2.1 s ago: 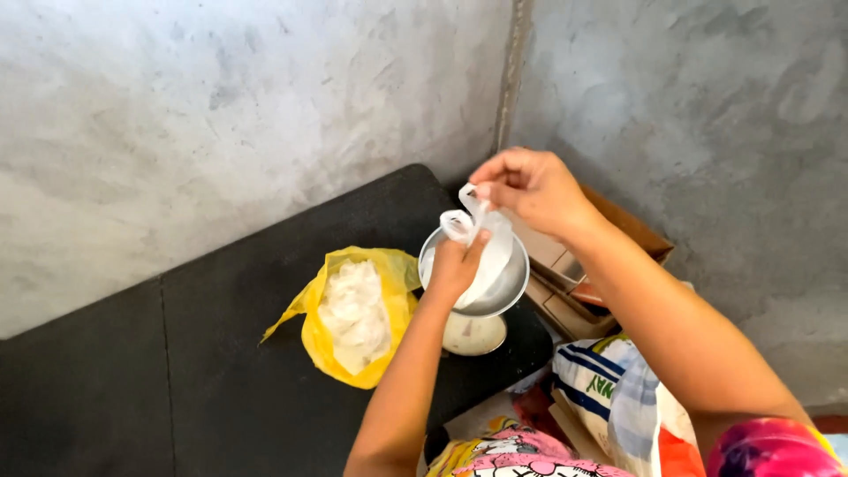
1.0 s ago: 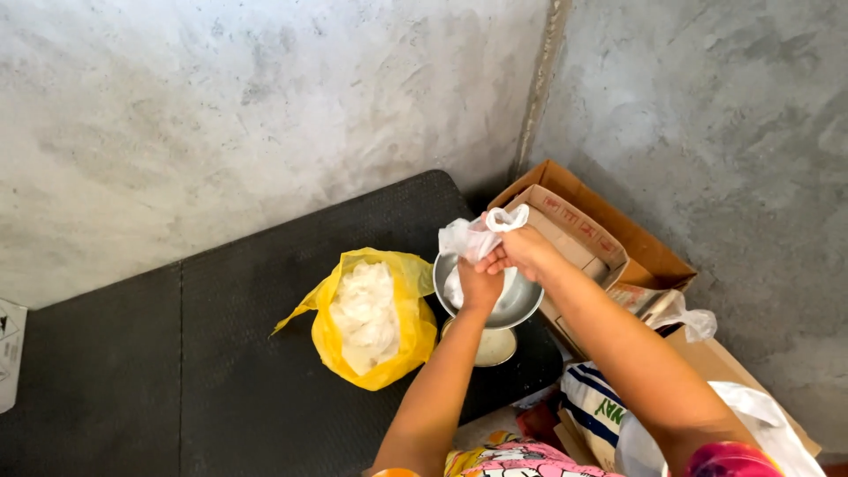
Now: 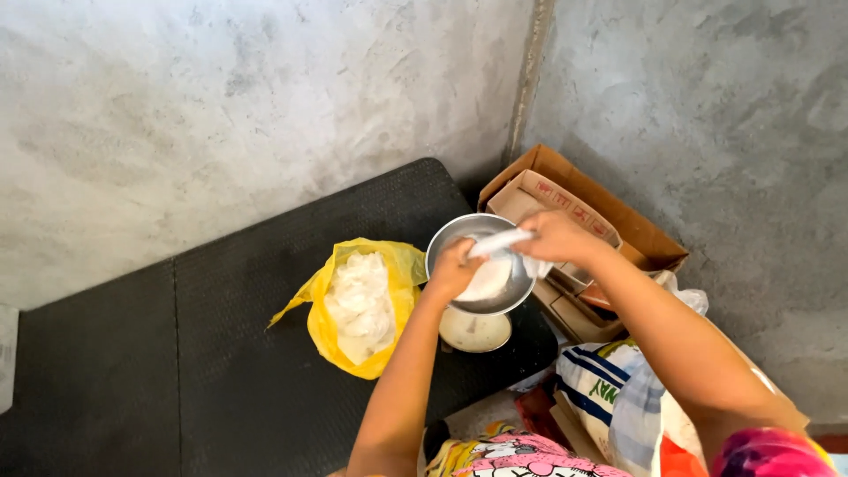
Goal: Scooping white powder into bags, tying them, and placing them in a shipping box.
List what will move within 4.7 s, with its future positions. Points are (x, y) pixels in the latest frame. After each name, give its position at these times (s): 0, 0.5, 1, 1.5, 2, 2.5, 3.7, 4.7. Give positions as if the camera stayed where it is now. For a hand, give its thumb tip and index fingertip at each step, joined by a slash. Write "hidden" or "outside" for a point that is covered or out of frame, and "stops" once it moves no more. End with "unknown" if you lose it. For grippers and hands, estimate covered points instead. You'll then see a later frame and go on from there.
small white plastic bag of powder: (489, 272) (489, 278) (489, 273) (525, 230) (483, 260) (480, 256) (479, 269) (482, 280)
left hand: (486, 258)/(478, 249) (492, 258)/(485, 250) (491, 255)/(483, 247) (509, 217)/(514, 211) (475, 230)/(476, 223) (467, 233)/(474, 223) (469, 246)/(462, 246) (466, 273)/(463, 269)
right hand: (517, 250)/(516, 242) (496, 272)/(489, 254) (533, 261)/(531, 251) (479, 292)/(468, 300) (517, 234)/(509, 230) (478, 253)/(478, 235) (476, 246)/(481, 244) (494, 278)/(495, 262)

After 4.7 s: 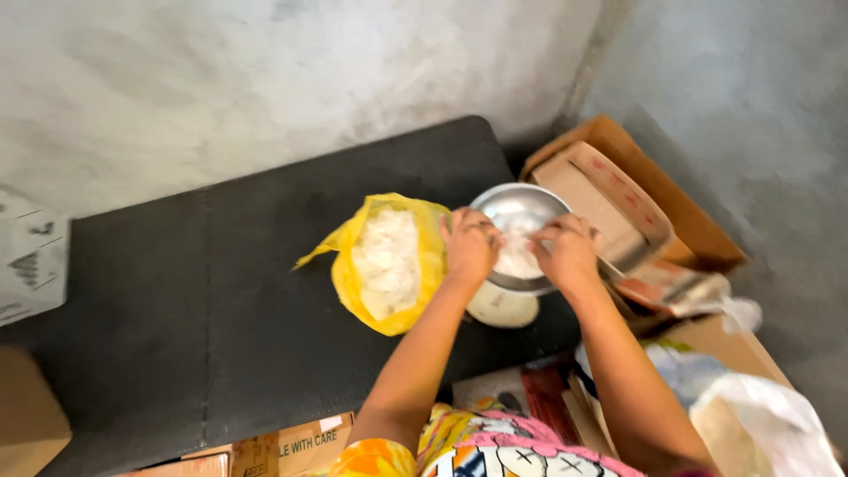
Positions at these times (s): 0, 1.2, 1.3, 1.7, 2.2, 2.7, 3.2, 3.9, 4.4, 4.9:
small white plastic bag of powder: (517, 253) (191, 449) (158, 462) (118, 461) (109, 455) (114, 452) (144, 441) (162, 428) (163, 436) (142, 443)
left hand: (501, 243)/(498, 239) outside outside outside outside outside (107, 469)/outside (128, 453)/(117, 460) (128, 456)/(119, 462) (108, 468)/(97, 474)
right hand: (529, 253)/(533, 237) (203, 405)/(204, 395) (176, 419)/(177, 408) (127, 423)/(130, 415) (115, 423)/(117, 417) (119, 419)/(121, 413) (148, 407)/(149, 401) (164, 397)/(166, 392) (167, 407)/(169, 400) (147, 415)/(149, 408)

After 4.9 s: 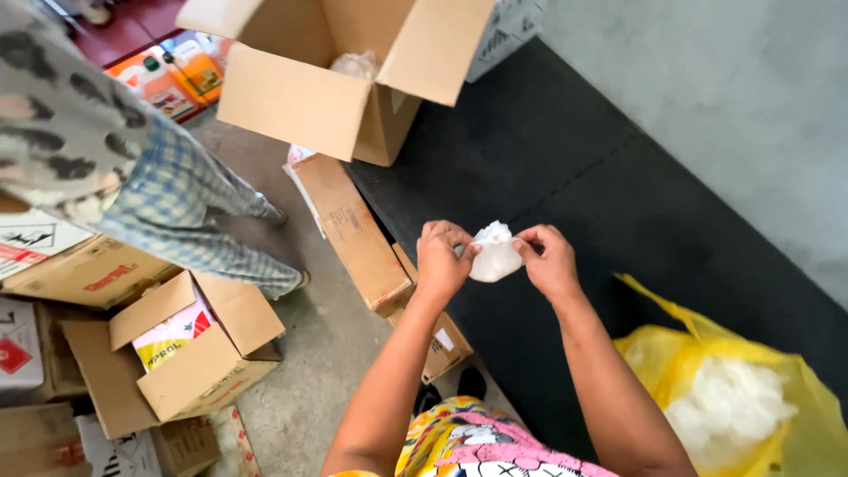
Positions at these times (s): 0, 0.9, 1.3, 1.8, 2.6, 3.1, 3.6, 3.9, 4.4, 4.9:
small white plastic bag of powder: (494, 256) (369, 117) (311, 49) (295, 1) (334, 28) (348, 46) (335, 33) (322, 13) stops
left hand: (476, 248)/(471, 244) (393, 146)/(386, 140) (350, 90)/(341, 81) (334, 39)/(324, 31) (346, 46)/(352, 47) (356, 62)/(357, 64) (349, 63)/(352, 64) (348, 41)/(351, 30) (346, 29)/(348, 7) (458, 156)/(469, 136)
right hand: (513, 243)/(517, 240) (439, 148)/(441, 146) (406, 98)/(409, 98) (394, 53)/(397, 49) (381, 59)/(386, 59) (387, 88)/(387, 87) (371, 60)/(363, 45) (367, 59)/(369, 45) (360, 39)/(373, 17) (469, 178)/(493, 159)

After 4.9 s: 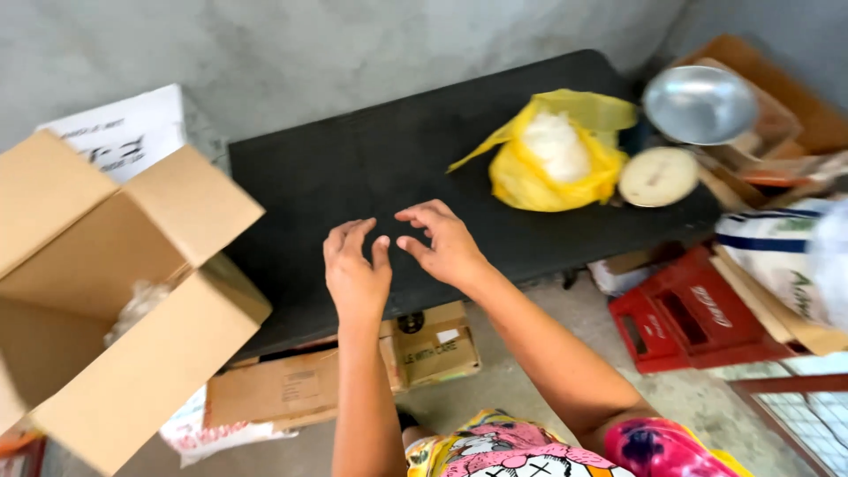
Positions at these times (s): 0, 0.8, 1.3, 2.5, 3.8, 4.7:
small translucent plastic bag: hidden hidden hidden (536, 161) (552, 199) (672, 219)
left hand: (382, 241)/(372, 223) (588, 179)/(586, 165) (607, 137)/(609, 123) (511, 169)/(506, 159) (540, 211)/(535, 210) (631, 211)/(627, 198)
right hand: (402, 244)/(399, 217) (595, 189)/(600, 172) (610, 171)/(608, 159) (583, 154)/(579, 145) (573, 166)/(568, 170) (705, 223)/(701, 204)

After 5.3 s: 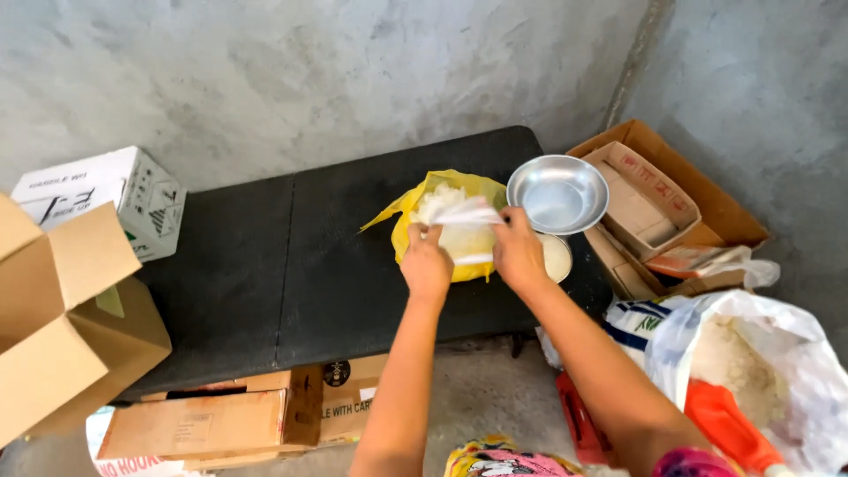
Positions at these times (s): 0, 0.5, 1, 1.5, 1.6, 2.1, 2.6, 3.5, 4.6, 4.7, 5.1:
small translucent plastic bag: (466, 228) (490, 206) (552, 172) (558, 171) (558, 173) (559, 174) (559, 173) (582, 176) (566, 179) (567, 176) (585, 162)
left hand: (434, 252)/(441, 227) (465, 195)/(471, 187) (518, 162)/(531, 144) (529, 167)/(540, 150) (540, 171)/(537, 156) (525, 181)/(544, 157) (541, 182)/(549, 150) (571, 180)/(576, 148) (546, 180)/(553, 163) (550, 172)/(557, 156) (659, 204)/(675, 187)
right hand: (501, 238)/(488, 216) (520, 201)/(499, 186) (591, 169)/(581, 144) (588, 176)/(578, 151) (583, 175)/(577, 150) (583, 183)/(578, 154) (584, 188)/(572, 154) (586, 186)/(610, 164) (585, 189)/(585, 174) (588, 188)/(589, 173) (672, 225)/(685, 208)

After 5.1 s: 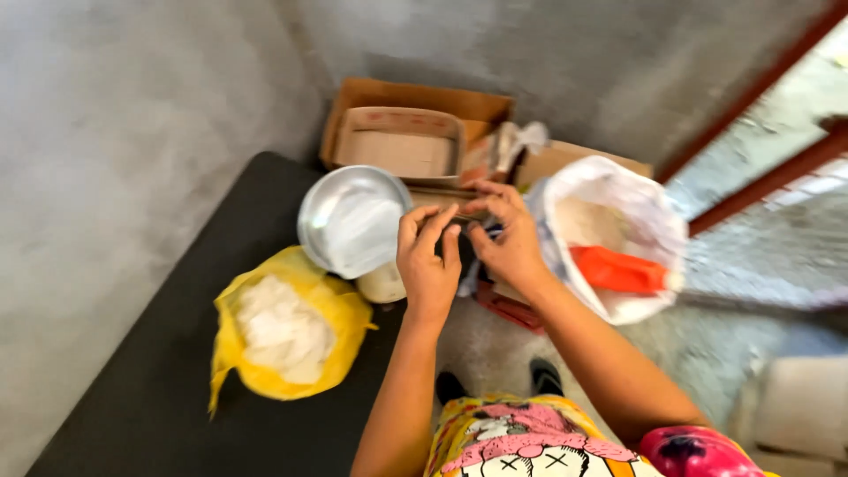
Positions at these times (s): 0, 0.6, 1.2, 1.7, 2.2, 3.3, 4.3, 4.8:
small translucent plastic bag: (363, 235) (363, 235) (363, 235) (363, 235) (363, 235) (343, 232) (339, 234) (333, 224)
orange plastic scoop: (616, 270) (586, 261) (575, 226) (573, 220) (566, 221) (492, 243) (323, 227) (377, 219)
left hand: (455, 227)/(454, 206) (553, 224)/(527, 201) (532, 231)/(519, 240) (538, 225)/(524, 237) (538, 230)/(525, 242) (351, 264)/(338, 248) (326, 252)/(319, 216) (335, 249)/(315, 221)
right hand: (475, 226)/(472, 207) (596, 274)/(592, 257) (576, 242)/(587, 232) (575, 237)/(583, 225) (569, 236)/(576, 226) (518, 239)/(524, 229) (351, 215)/(356, 214) (418, 217)/(424, 201)

